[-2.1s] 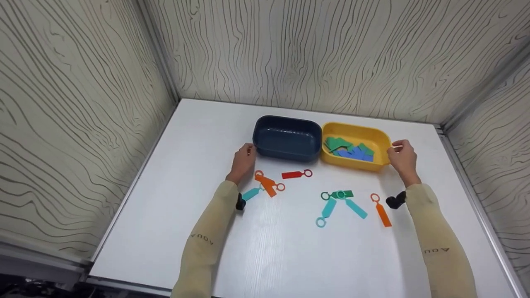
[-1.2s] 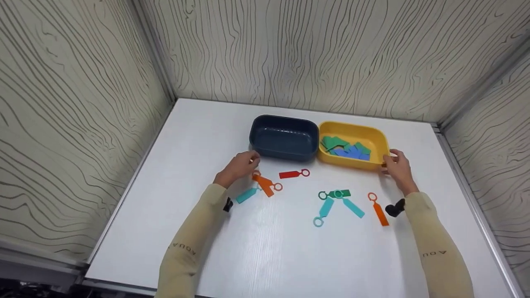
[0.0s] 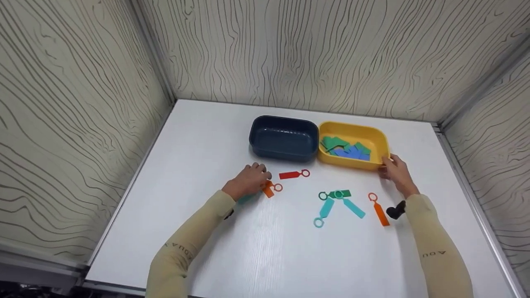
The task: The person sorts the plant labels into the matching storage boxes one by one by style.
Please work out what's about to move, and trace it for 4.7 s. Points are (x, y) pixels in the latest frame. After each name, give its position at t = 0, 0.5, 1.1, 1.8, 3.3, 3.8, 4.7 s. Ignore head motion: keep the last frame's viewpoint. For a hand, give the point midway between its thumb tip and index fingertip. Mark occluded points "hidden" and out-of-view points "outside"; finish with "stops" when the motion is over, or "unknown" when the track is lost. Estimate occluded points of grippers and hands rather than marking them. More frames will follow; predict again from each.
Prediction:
orange plant label: (267, 190) (268, 190) (269, 188) (271, 184) (273, 139) hidden hidden
left hand: (274, 190) (274, 194) (273, 194) (276, 191) (276, 146) (280, 145) (284, 163)

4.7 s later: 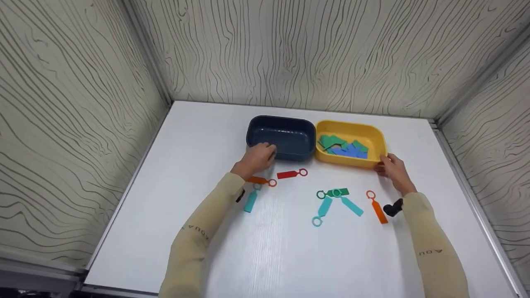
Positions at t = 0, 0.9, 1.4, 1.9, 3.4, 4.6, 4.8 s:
orange plant label: (260, 180) (260, 180) (264, 181) (264, 179) (265, 151) (273, 149) (274, 148)
left hand: (281, 163) (270, 183) (267, 186) (265, 185) (267, 161) (272, 137) (272, 137)

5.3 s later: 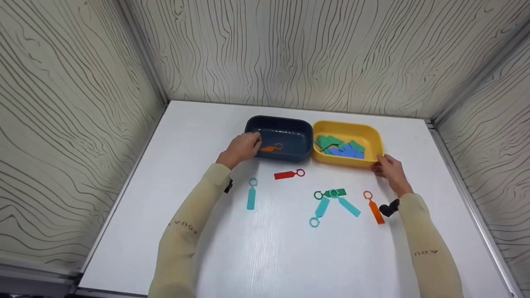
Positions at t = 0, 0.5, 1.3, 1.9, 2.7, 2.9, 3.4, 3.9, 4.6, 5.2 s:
turquoise plant label: (252, 195) (252, 195) (252, 198) (252, 189) (255, 187) (256, 182) (254, 155) (258, 132) (271, 128) (272, 144)
left hand: (267, 151) (265, 174) (261, 196) (258, 193) (259, 191) (259, 186) (258, 162) (262, 142) (274, 136) (282, 132)

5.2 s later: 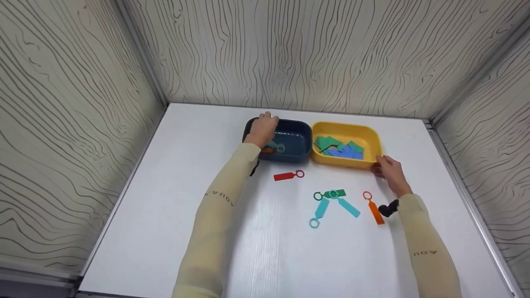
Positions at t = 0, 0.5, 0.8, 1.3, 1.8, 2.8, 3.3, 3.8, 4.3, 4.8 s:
red plant label: (287, 175) (287, 175) (287, 175) (287, 175) (290, 175) (291, 177) (292, 169) (291, 151) (287, 141) (285, 141)
left hand: (281, 134) (286, 143) (294, 159) (295, 171) (295, 182) (290, 180) (292, 176) (287, 160) (284, 147) (282, 147)

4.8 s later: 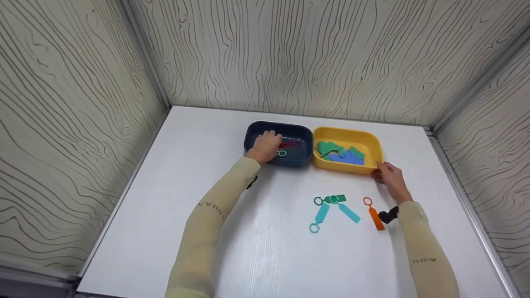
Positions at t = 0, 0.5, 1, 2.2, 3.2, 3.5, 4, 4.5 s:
red plant label: (287, 145) (277, 155) stops
turquoise plant label: (320, 215) (320, 215) (320, 215) (320, 219) (325, 212) (324, 200) (312, 163) (303, 144)
left hand: (283, 151) (286, 150) (301, 158) (331, 213) (326, 216) (324, 205) (314, 169) (305, 148)

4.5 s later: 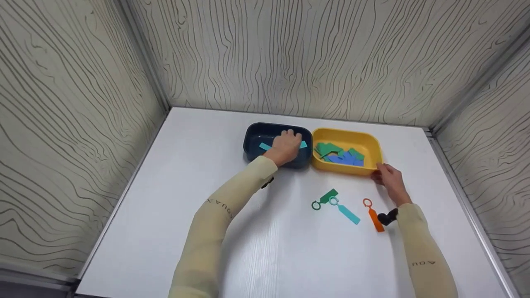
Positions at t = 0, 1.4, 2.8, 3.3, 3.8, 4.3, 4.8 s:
turquoise plant label: (302, 145) hidden (289, 155) stops
turquoise plant label: (347, 213) (347, 213) (347, 213) (348, 213) (348, 212) (346, 200) (325, 170)
left hand: (304, 149) (320, 163) (345, 206) (343, 209) (341, 208) (338, 201) (319, 174)

